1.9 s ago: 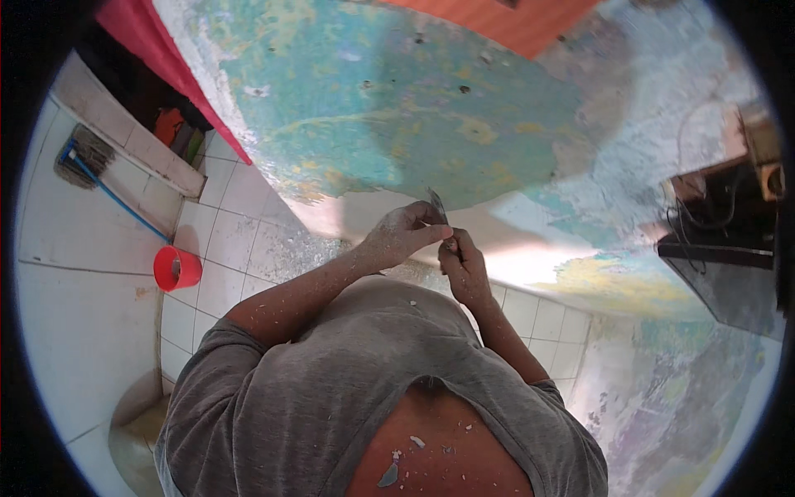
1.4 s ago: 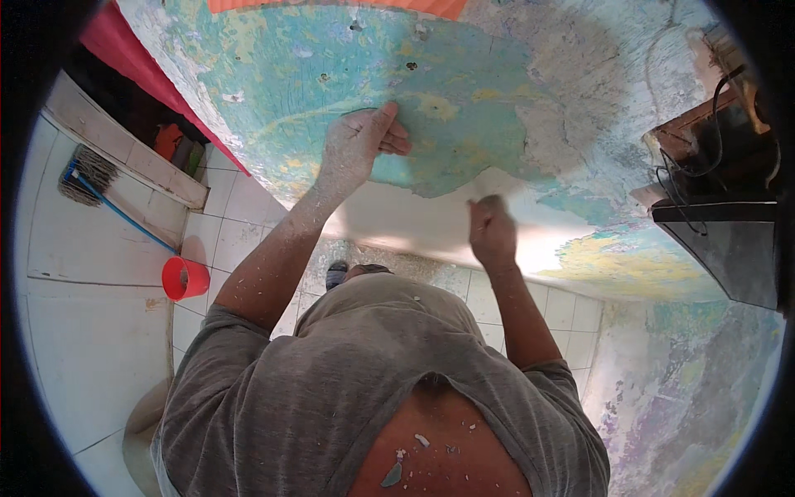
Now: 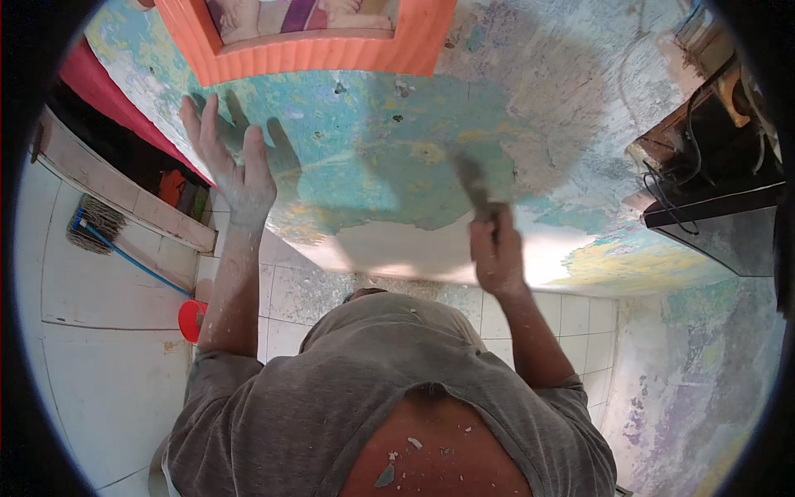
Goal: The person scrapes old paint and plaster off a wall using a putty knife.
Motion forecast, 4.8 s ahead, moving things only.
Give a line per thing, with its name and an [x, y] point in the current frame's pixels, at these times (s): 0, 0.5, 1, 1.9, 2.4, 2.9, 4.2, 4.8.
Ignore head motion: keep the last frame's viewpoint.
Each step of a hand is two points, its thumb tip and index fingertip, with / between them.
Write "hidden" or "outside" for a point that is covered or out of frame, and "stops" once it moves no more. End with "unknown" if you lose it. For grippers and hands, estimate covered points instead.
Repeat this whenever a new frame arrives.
metal putty knife: [479, 199] [555, 147] [533, 146] [480, 187] [520, 168] [595, 106] [549, 111] [567, 59]
left hand: [254, 125]/[216, 96] [282, 139]/[238, 108] [257, 99]/[203, 68] [271, 99]/[218, 67] [278, 103]/[233, 69] [272, 107]/[232, 72] [351, 140]/[341, 100] [389, 157]/[404, 128]
right hand: [474, 222]/[482, 215] [523, 177]/[527, 170] [518, 168]/[527, 174] [491, 200]/[499, 198] [513, 182]/[519, 176] [566, 126]/[568, 132] [535, 129]/[549, 129] [550, 83]/[562, 93]

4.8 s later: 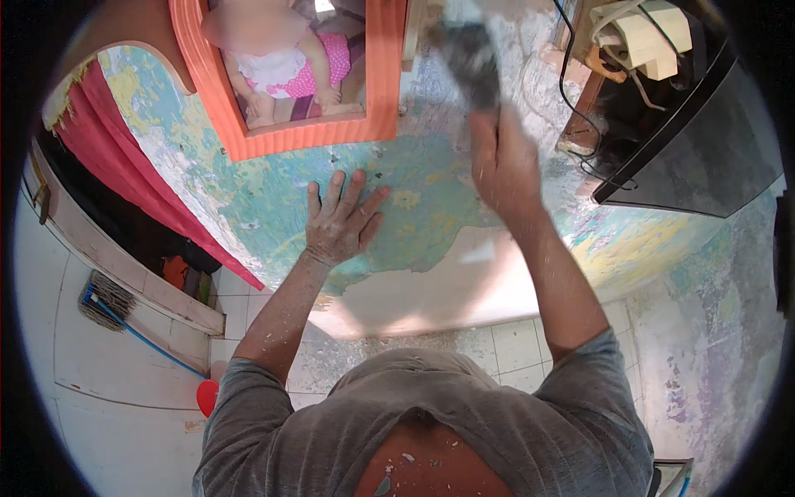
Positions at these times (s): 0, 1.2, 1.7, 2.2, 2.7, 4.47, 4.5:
metal putty knife: [482, 99] [485, 106] [501, 78] [499, 104] [504, 36] [503, 108] [500, 108]
left hand: [376, 214]/[382, 187] [477, 106]/[450, 62] [502, 93]/[487, 47] [495, 95]/[477, 49] [508, 66]/[497, 17] [504, 107]/[497, 66] [503, 103]/[498, 65]
right hand: [474, 121]/[486, 126] [494, 91]/[474, 76] [505, 78]/[489, 68] [506, 83]/[487, 72] [511, 38]/[490, 25] [516, 80]/[496, 70] [516, 83]/[498, 74]

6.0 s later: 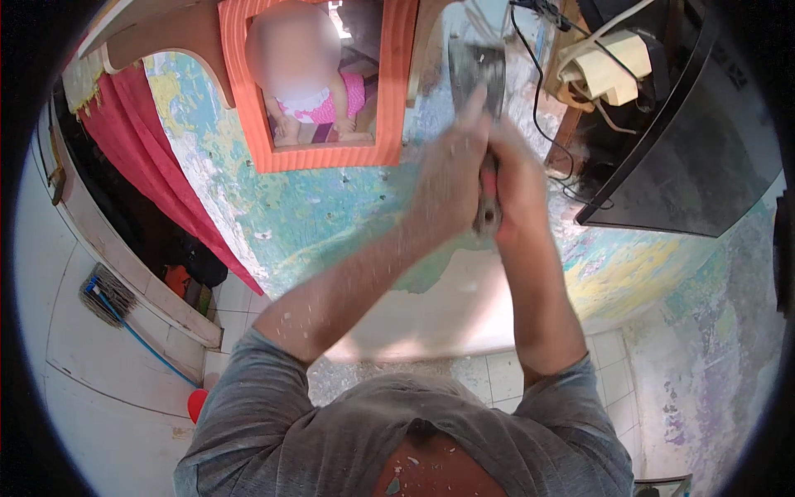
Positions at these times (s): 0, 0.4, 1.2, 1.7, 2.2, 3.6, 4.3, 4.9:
metal putty knife: [482, 124] [483, 106] [465, 130] [455, 150] [452, 124] [479, 108] [487, 118] [453, 232]
left hand: [481, 129]/[478, 96] [475, 120]/[483, 98] [461, 128]/[463, 91] [444, 149]/[451, 119] [438, 137]/[448, 110] [472, 127]/[476, 97] [479, 146]/[487, 105] [451, 244]/[456, 219]
right hand: [490, 114]/[477, 109] [483, 106]/[468, 100] [468, 121]/[453, 112] [458, 138]/[445, 138] [450, 125]/[436, 124] [481, 109]/[467, 114] [492, 118]/[470, 112] [460, 234]/[447, 243]

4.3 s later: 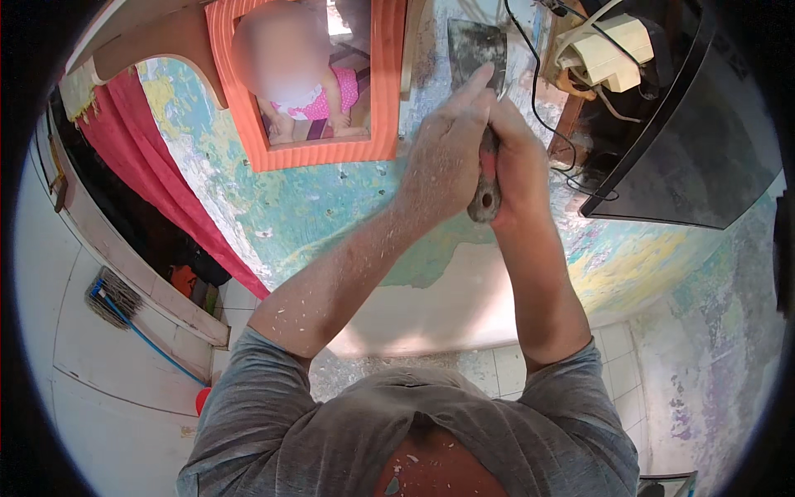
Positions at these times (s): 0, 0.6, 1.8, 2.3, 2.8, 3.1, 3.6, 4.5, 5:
metal putty knife: [482, 109] [453, 226] [476, 309] [469, 322] [486, 332] [485, 332] [489, 326] [500, 333] [498, 333]
thin black cable: [538, 118] [538, 118] [538, 118] [538, 118] [538, 118] [538, 118] [538, 118] [530, 106] [567, 96]
left hand: [475, 138]/[482, 97] [451, 238]/[456, 213] [482, 206]/[508, 178] [528, 169]/[549, 145] [527, 181]/[533, 164] [529, 178]/[531, 163] [527, 196]/[530, 184] [554, 166]/[555, 151] [606, 151]/[606, 140]
right hand: [488, 110]/[465, 104] [460, 228]/[448, 237] [481, 343]/[484, 316] [475, 354]/[476, 331] [487, 365]/[491, 341] [486, 366]/[490, 341] [489, 359]/[497, 334] [496, 364]/[503, 343] [495, 363]/[502, 341]

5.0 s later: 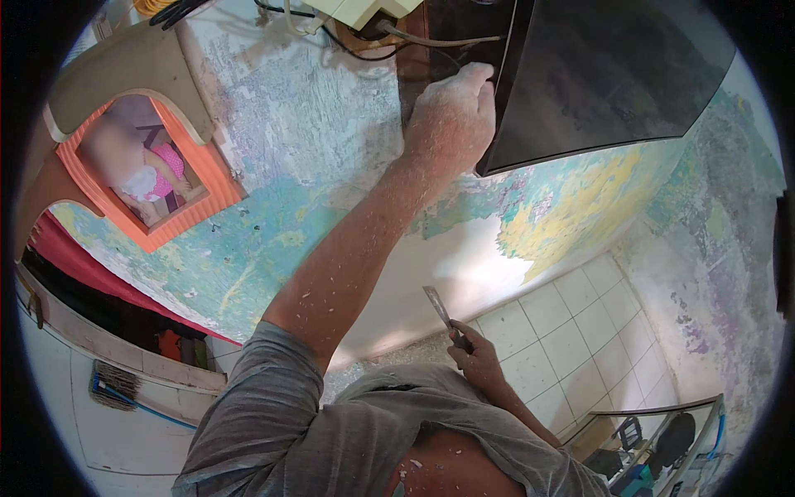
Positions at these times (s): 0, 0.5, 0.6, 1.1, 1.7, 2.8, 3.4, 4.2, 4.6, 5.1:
metal putty knife: [446, 318] [457, 320] [458, 321] [475, 283] [409, 216] [401, 183] [407, 132] [388, 143] [402, 136] [443, 194]
thin black cable: [410, 47] [408, 56] [416, 57] [405, 72] stops
left hand: [484, 91]/[483, 77] [493, 65]/[501, 59] [494, 73]/[499, 76] [485, 93]/[477, 105] [379, 202]/[362, 172] [396, 136]/[423, 162] [402, 93]/[432, 116] [385, 114]/[411, 139] [393, 101]/[416, 127] [385, 145]/[385, 139]
right hand: [451, 351]/[455, 325] [464, 354]/[466, 329] [464, 355]/[465, 330] [472, 320]/[475, 294] [414, 255]/[414, 218] [405, 236]/[416, 190] [411, 201]/[421, 154] [392, 220]/[401, 176] [400, 204]/[410, 158] [446, 240]/[457, 206]

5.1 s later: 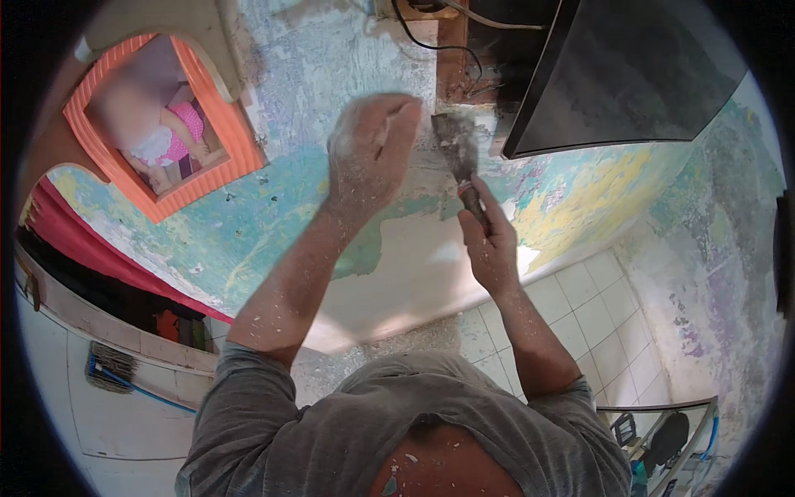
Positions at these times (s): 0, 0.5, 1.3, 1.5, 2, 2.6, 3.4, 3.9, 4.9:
metal putty knife: [465, 174] [470, 199] [475, 230] [480, 225] [448, 238] [412, 226] [385, 227] [338, 217] [374, 167]
left hand: [417, 118]/[415, 112] [454, 92]/[446, 84] [384, 186]/[406, 161] [383, 188]/[406, 164] [336, 178]/[339, 144] [341, 214]/[348, 185] [245, 216]/[206, 200] [255, 227]/[230, 205] [260, 230]/[239, 208]
right hand: [467, 221]/[478, 187] [471, 237]/[480, 208] [471, 250]/[480, 233] [470, 250]/[480, 231] [450, 255]/[458, 230] [406, 254]/[403, 226] [376, 249]/[370, 216] [338, 230]/[327, 195] [338, 221]/[318, 212]

